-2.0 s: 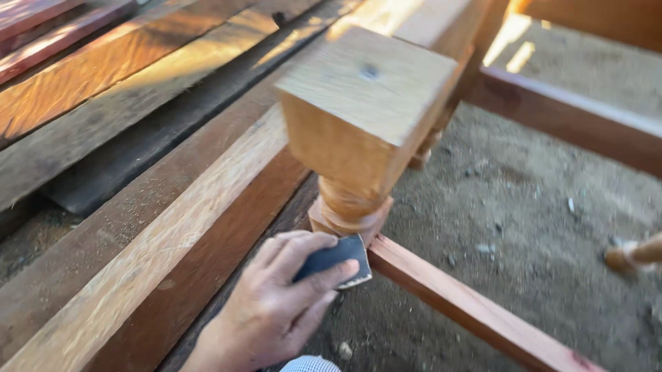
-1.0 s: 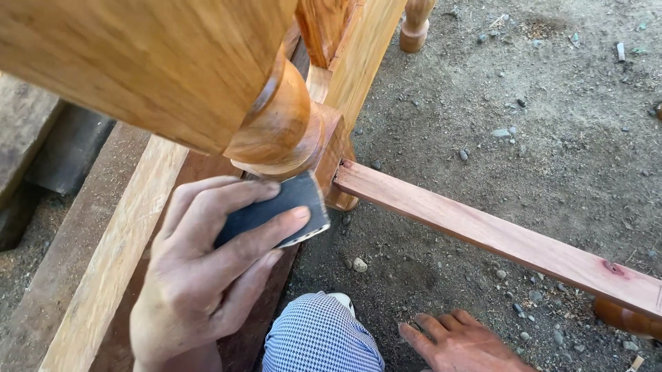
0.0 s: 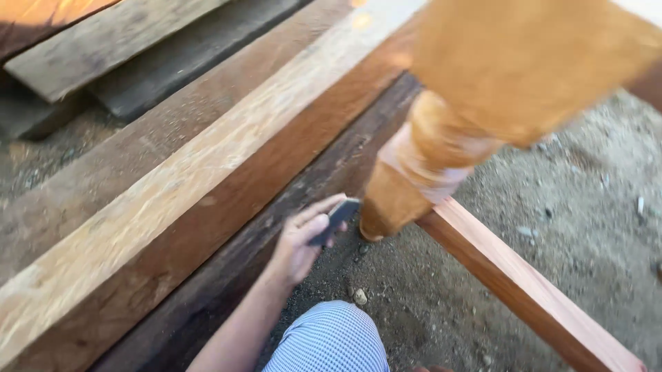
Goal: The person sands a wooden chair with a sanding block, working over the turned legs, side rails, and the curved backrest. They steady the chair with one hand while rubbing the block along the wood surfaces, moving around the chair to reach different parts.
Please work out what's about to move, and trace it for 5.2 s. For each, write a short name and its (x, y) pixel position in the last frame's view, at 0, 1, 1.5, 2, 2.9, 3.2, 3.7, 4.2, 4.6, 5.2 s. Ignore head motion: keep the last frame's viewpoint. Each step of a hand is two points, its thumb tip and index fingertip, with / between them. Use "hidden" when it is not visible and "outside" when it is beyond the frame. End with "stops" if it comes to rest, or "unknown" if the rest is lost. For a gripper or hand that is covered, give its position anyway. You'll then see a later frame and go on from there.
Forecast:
dark gray sanding block: (335, 221) (345, 217) (495, 198) (505, 169) (489, 189) (479, 192) (479, 188) (498, 177) (495, 187) (505, 168)
left hand: (325, 222)/(341, 203) (331, 233)/(343, 214) (464, 243)/(488, 208) (469, 219)/(490, 180) (456, 225)/(480, 190) (445, 233)/(467, 198) (443, 235)/(461, 200) (462, 221)/(481, 187) (465, 224)/(487, 185) (472, 215)/(500, 172)

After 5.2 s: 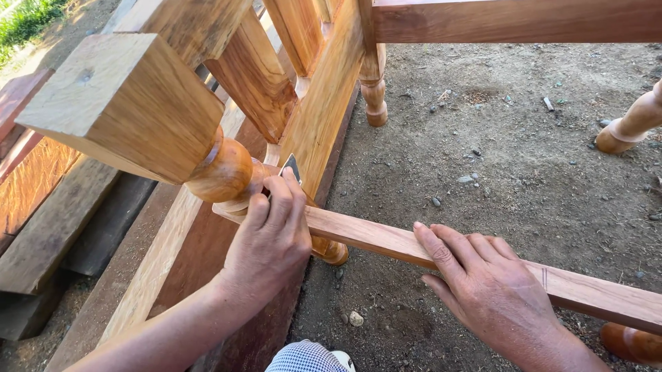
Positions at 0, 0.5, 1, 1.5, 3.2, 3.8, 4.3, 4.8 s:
dark gray sanding block: (290, 170) (290, 176) (293, 179) (288, 198) (249, 210) (230, 201) hidden hidden
left hand: (291, 217)/(285, 176) (289, 220)/(284, 176) (291, 229)/(289, 188) (284, 245)/(282, 203) (242, 227)/(252, 205) (208, 233)/(241, 197) (215, 220)/(257, 193) (233, 233)/(265, 212)

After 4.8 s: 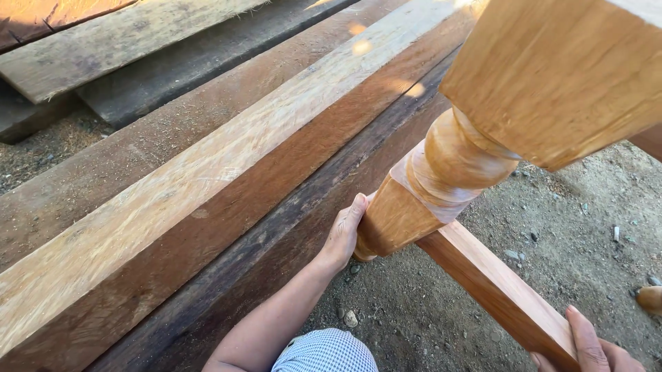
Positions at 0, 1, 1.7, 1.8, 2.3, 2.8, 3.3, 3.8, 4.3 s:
left hand: (360, 197)/(386, 192) (363, 195)/(389, 196) (364, 194)/(385, 198) (368, 200)/(385, 201) (367, 207)/(375, 205) (369, 201)/(381, 194) (376, 185)/(404, 176) (360, 197)/(384, 200) (371, 211)/(382, 192)
right hand: (539, 352)/(570, 307) (602, 340)/(634, 303) (535, 344)/(565, 306) (535, 347)/(566, 308) (544, 358)/(574, 313) (546, 356)/(575, 311) (541, 362)/(577, 315) (538, 364)/(579, 312) (529, 361)/(565, 312)

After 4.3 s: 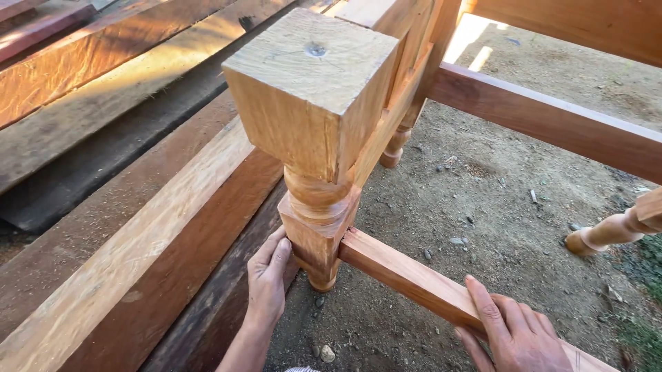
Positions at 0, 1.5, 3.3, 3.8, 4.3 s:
dark gray sanding block: hidden (283, 259) (310, 84) (327, 63) (315, 49)
left hand: (284, 241)/(292, 222) (280, 281)/(300, 257) (304, 147)/(320, 91) (325, 137)/(336, 63) (299, 102)/(315, 55)

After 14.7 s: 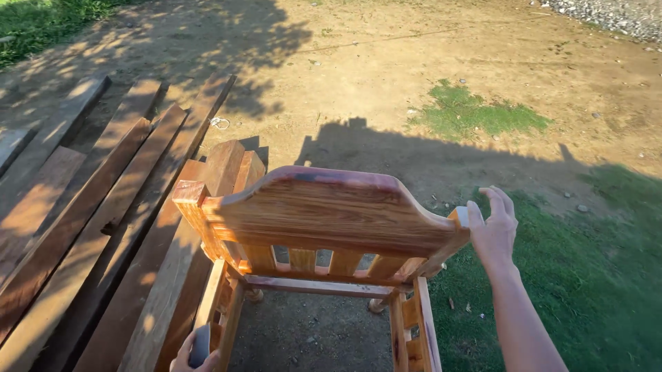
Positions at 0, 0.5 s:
dark gray sanding block: (200, 345) (318, 170)
left hand: (226, 337)/(205, 316) (333, 183)/(316, 164)
right hand: (470, 207)/(480, 194) (450, 195)/(454, 204)

